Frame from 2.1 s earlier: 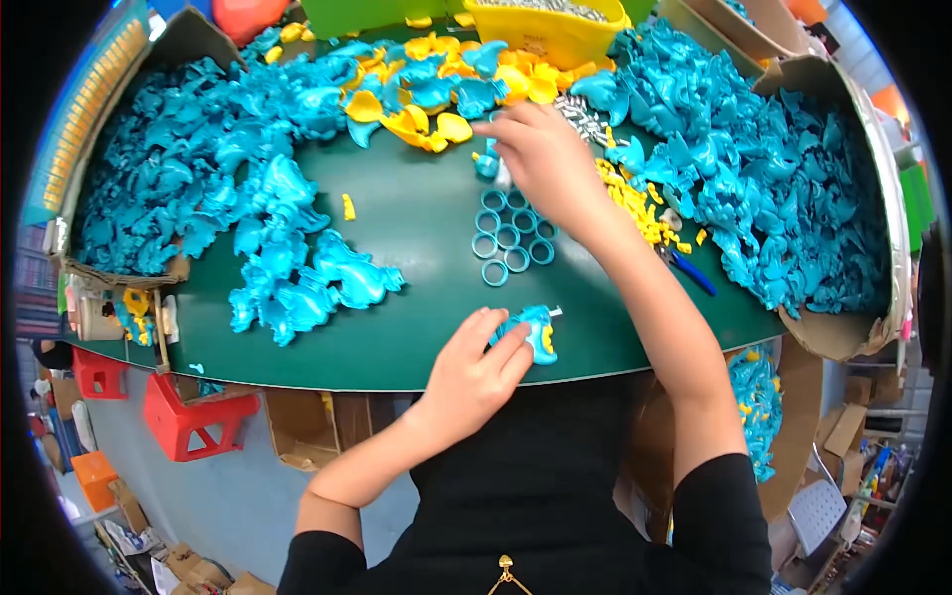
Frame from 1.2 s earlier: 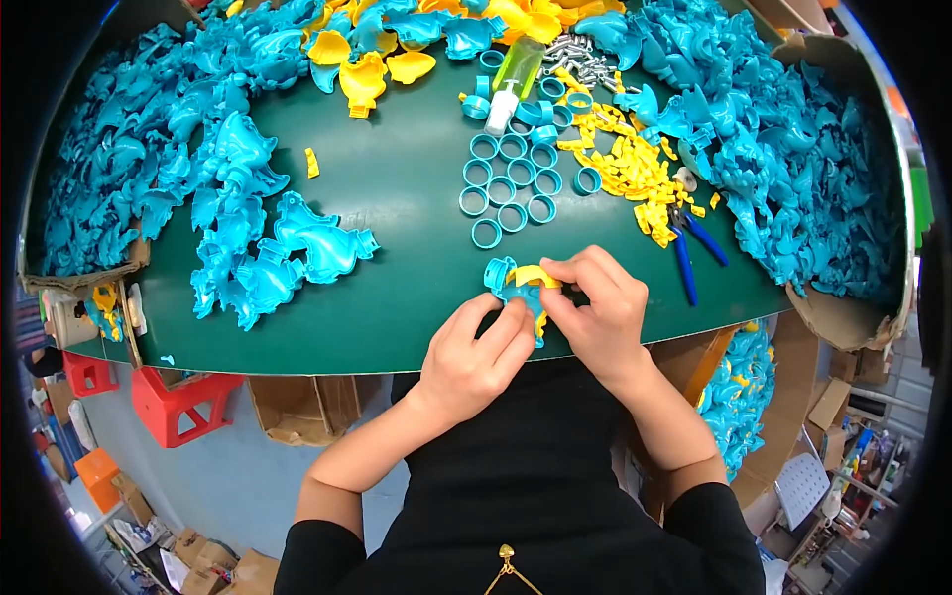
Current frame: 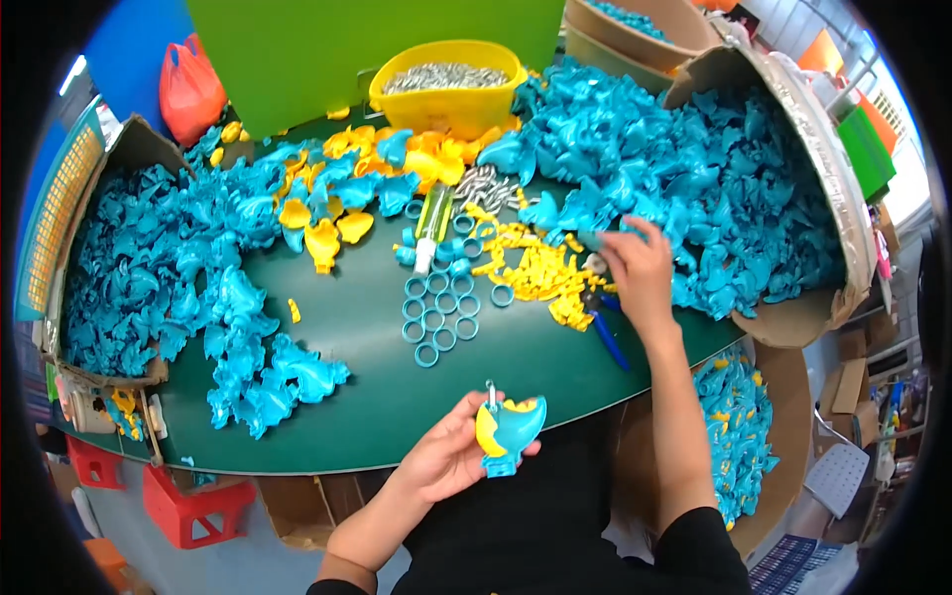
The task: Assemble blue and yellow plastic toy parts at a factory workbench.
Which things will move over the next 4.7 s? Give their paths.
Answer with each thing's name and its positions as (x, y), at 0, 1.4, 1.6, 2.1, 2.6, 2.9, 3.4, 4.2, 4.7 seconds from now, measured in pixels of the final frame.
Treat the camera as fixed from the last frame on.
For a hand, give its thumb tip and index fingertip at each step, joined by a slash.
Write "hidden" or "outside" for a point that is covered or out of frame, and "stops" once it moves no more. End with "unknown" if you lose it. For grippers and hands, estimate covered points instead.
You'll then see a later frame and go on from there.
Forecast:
blue toy shell with yellow ridge and metal pin: (516, 431) (461, 408) (466, 399) (447, 408) (465, 430) (515, 290) (511, 274) hidden hidden
yellow curved belly piece: (488, 431) (491, 420) (478, 410) (467, 421) hidden hidden hidden hidden hidden
blue toy shell half: hidden (483, 400) (489, 429) (472, 441) (467, 440) (518, 303) (512, 283) hidden hidden
left hand: (467, 404)/(499, 387) (481, 433)/(449, 359) (454, 426)/(450, 382) (428, 446)/(445, 390) (477, 447)/(458, 421) (448, 395)/(396, 362) unknown
right hand: (608, 256)/(604, 235) (478, 445)/(481, 368) (490, 444)/(496, 391) (475, 458)/(481, 404) (475, 449)/(463, 408) (520, 303)/(519, 265) (514, 291)/(516, 252) (595, 349)/(595, 325) (598, 562)/(540, 563)

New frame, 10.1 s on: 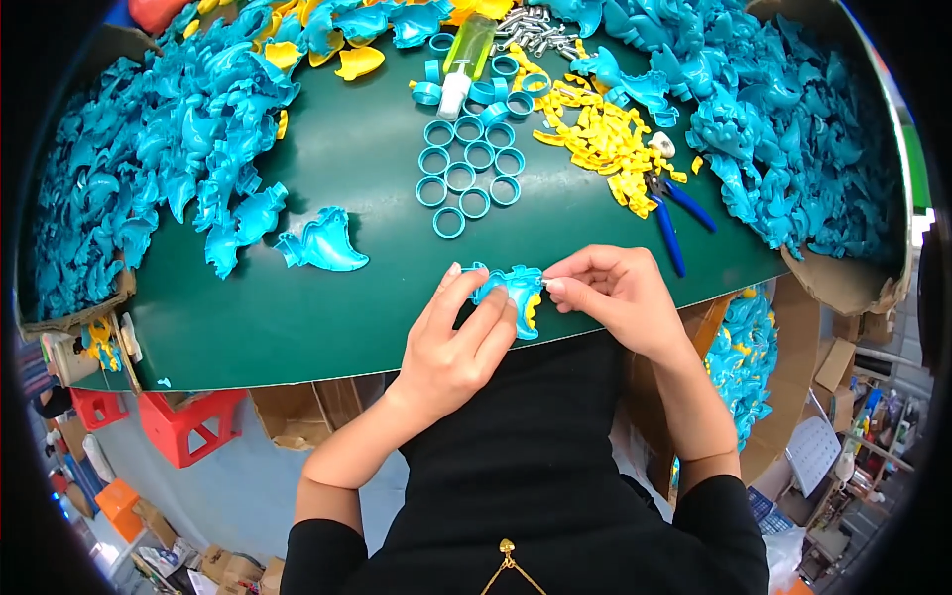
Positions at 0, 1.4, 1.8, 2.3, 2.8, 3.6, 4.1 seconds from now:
blue toy shell half: (512, 297) (515, 299) (507, 283) (501, 283) (499, 286) (517, 282) (484, 281)
small yellow ridge strip: (533, 309) (532, 317) (529, 310) (531, 318) (528, 323) (516, 245) (475, 257)
small metal pin: (547, 283) (555, 288) (551, 285) hidden hidden (483, 232) (447, 281)
yellow curved belly piece: hidden outside (540, 69) (520, 267) (516, 276) (489, 283) (485, 315)
blue toy shell half: (649, 92) (649, 92) (649, 92) (649, 92) (649, 92) (646, 109) (544, 221)
left hand: (494, 320)/(503, 310) (501, 321)/(509, 309) (499, 319)/(509, 303) (502, 319)/(514, 303) (500, 326)/(513, 313) (448, 254)/(519, 238) (456, 316)/(475, 222)
right hand: (551, 289)/(546, 280) outside (546, 75)/(523, 47) (526, 267)/(539, 262) (533, 295)/(551, 285) (663, 122)/(656, 82) (541, 262)/(546, 201)

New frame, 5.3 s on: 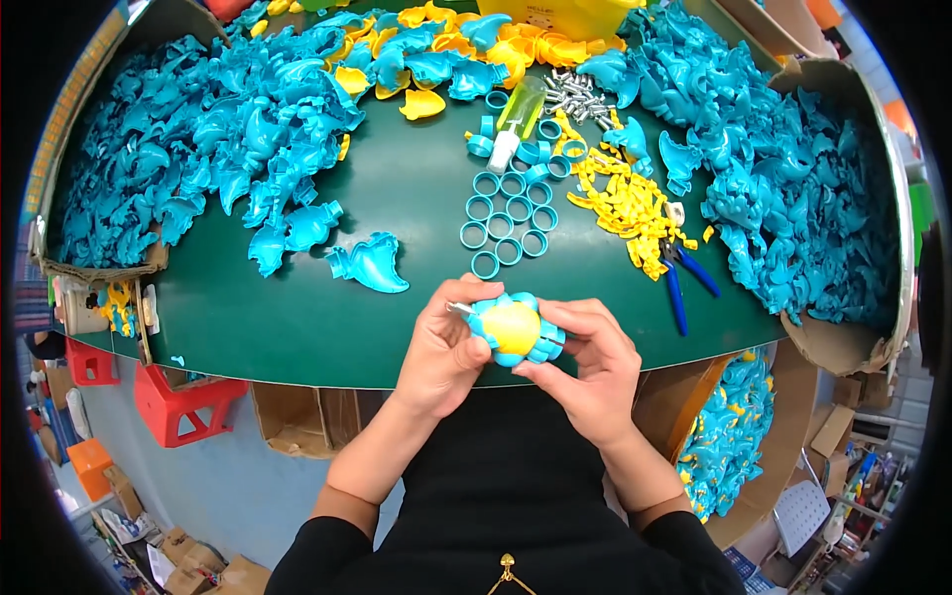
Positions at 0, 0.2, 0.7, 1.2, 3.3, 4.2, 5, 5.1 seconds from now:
blue toy shell half: (503, 309) (503, 307) (479, 319) (488, 287) (545, 292) (538, 293) stops
small yellow ridge strip: hidden hidden (440, 309) (486, 262) (562, 271) (556, 273) (537, 265) (533, 270)
small metal pin: (460, 309) (460, 315) (430, 319) (455, 281) (539, 266) (531, 277) (507, 263) (500, 268)
yellow curved belly piece: (510, 327) (516, 326) (490, 345) (492, 318) (537, 314) (531, 318) (513, 308) (509, 316)
blue toy shell half: (524, 351) (527, 349) (502, 363) (510, 286) (599, 269) stops
blue-handled cutters: (680, 275) (680, 275) (680, 275) (680, 275) (603, 336) (600, 340) (697, 304) (710, 299)
left hand: (481, 349)/(487, 281) (483, 364)/(485, 288) (434, 349)/(473, 281) (459, 345)/(471, 241) (529, 318)/(536, 246) (526, 330)/(531, 245) (502, 311)/(518, 246) (482, 298)/(509, 242)
right hand: (512, 375)/(532, 313) (511, 371)/(528, 309) (488, 384)/(522, 324) (505, 347)/(534, 327) (623, 374)/(609, 294) (619, 380)/(602, 308) (699, 330)/(710, 280) (696, 322)/(718, 278)

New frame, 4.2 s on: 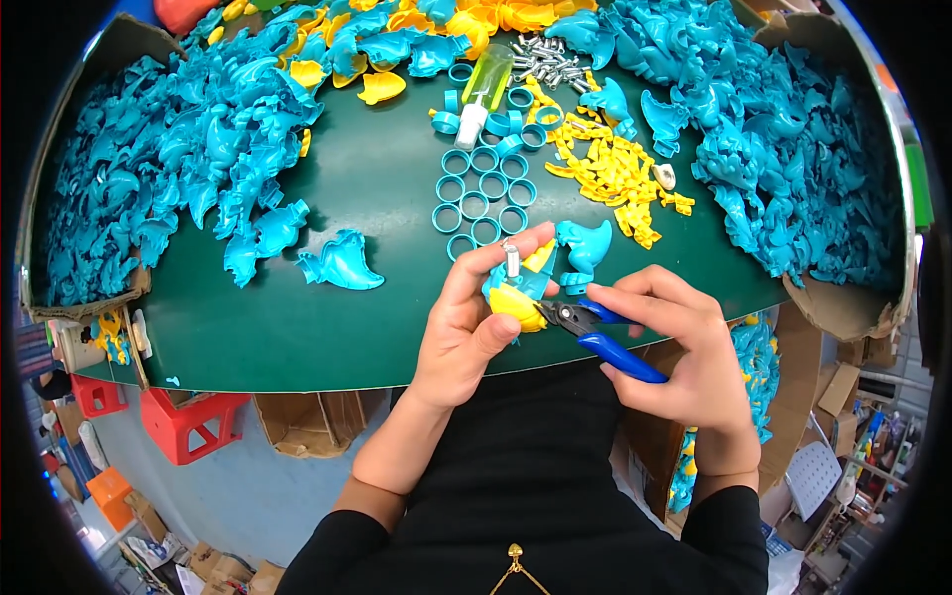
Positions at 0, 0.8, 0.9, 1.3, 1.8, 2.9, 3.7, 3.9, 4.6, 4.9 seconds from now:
blue toy shell half: (522, 278) (518, 273) (515, 280) (506, 294) (514, 299) (517, 355) (494, 311) (516, 308) (530, 327) (521, 309)
small yellow ridge strip: (540, 254) (519, 248) (515, 253) (489, 271) (509, 289) (529, 328) (480, 292) (511, 301) (538, 314) (520, 283)
small metal pin: (513, 262) (485, 247) (478, 254) (461, 299) (498, 328) (500, 359) (455, 319) (504, 339) (531, 358) (515, 309)
yellow curved belly piece: (516, 306) (496, 296) (493, 305) (505, 331) (534, 334) (524, 389) (499, 346) (535, 345) (544, 342) (549, 341)
blue toy shell half: (583, 250) (583, 250) (583, 250) (572, 243) (582, 297) (568, 254) (585, 268) (591, 305) (566, 329) (545, 307)
blue-handled cutters: (592, 327) (697, 275) (710, 268) stops
left hand: (510, 321)/(511, 226) (484, 301)/(497, 228) (461, 290)/(487, 224) (482, 341)/(485, 235) (520, 365)/(493, 244) (490, 399)/(528, 281) (464, 344)/(482, 249) (518, 374)/(496, 254) (537, 393)/(522, 271) (534, 353)/(512, 243)
right hand: (617, 365)/(593, 289) (701, 302)/(710, 249) (696, 292)/(717, 246) (570, 252)/(575, 228) (559, 333)/(576, 252) (537, 373)/(529, 332) (563, 298)/(582, 243) (551, 357)/(575, 259) (521, 377)/(553, 283) (509, 373)/(543, 255)

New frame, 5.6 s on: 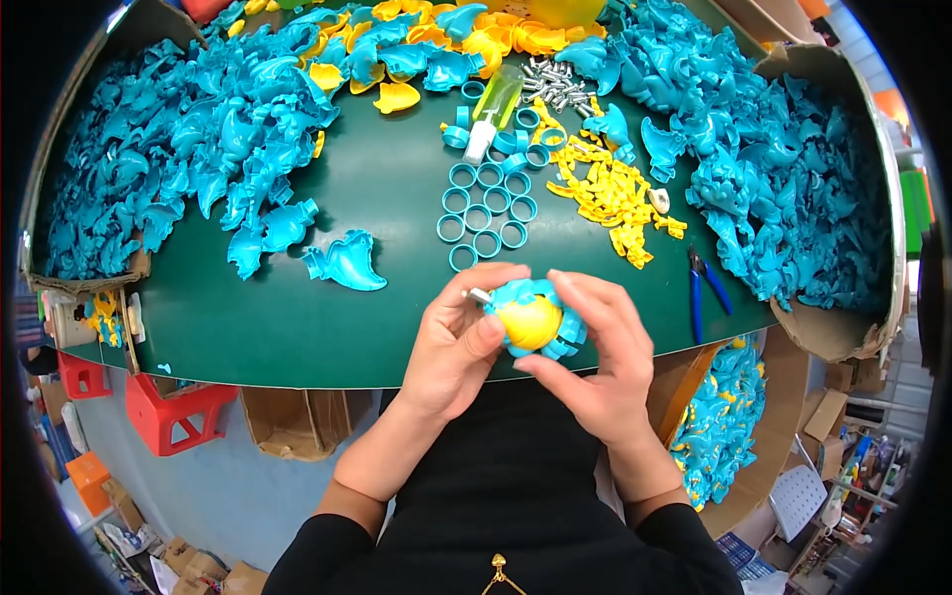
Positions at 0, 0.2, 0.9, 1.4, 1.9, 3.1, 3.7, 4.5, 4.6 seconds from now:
blue toy shell half: (521, 297) (514, 292) (510, 292) (517, 295) (533, 289) (529, 273) (524, 269) (495, 302) (516, 310)
small yellow ridge strip: hidden hidden hidden hidden (543, 249) hidden hidden (574, 273) (566, 292)
small metal pin: (478, 296) (477, 280) (489, 278) (504, 273) (521, 254) (515, 245) (511, 240) (465, 310) (499, 332)
yellow curved belly piece: (530, 321) (524, 311) (525, 315) (532, 313) (552, 307) (545, 296) (539, 290) (504, 333) (529, 345)
blue toy shell half: (553, 333) (552, 321) (540, 290) (542, 291) (565, 280) (558, 267) (550, 259) (592, 287) (586, 306)
left hand: (494, 325)/(505, 264) (512, 323)/(516, 254) (525, 318)/(502, 248) (539, 310)/(513, 252) (582, 332)/(522, 222) (531, 304)/(523, 212) (539, 290)/(520, 214) (499, 348)/(481, 243) (532, 370)/(507, 252)
right hand: (520, 359)/(558, 276) (516, 351)/(560, 272) (554, 303)/(547, 257) (550, 315)/(549, 269) (586, 306)/(581, 251) (572, 302)/(577, 246) (577, 295)/(572, 248) (569, 314)/(596, 251) (567, 345)/(580, 264)

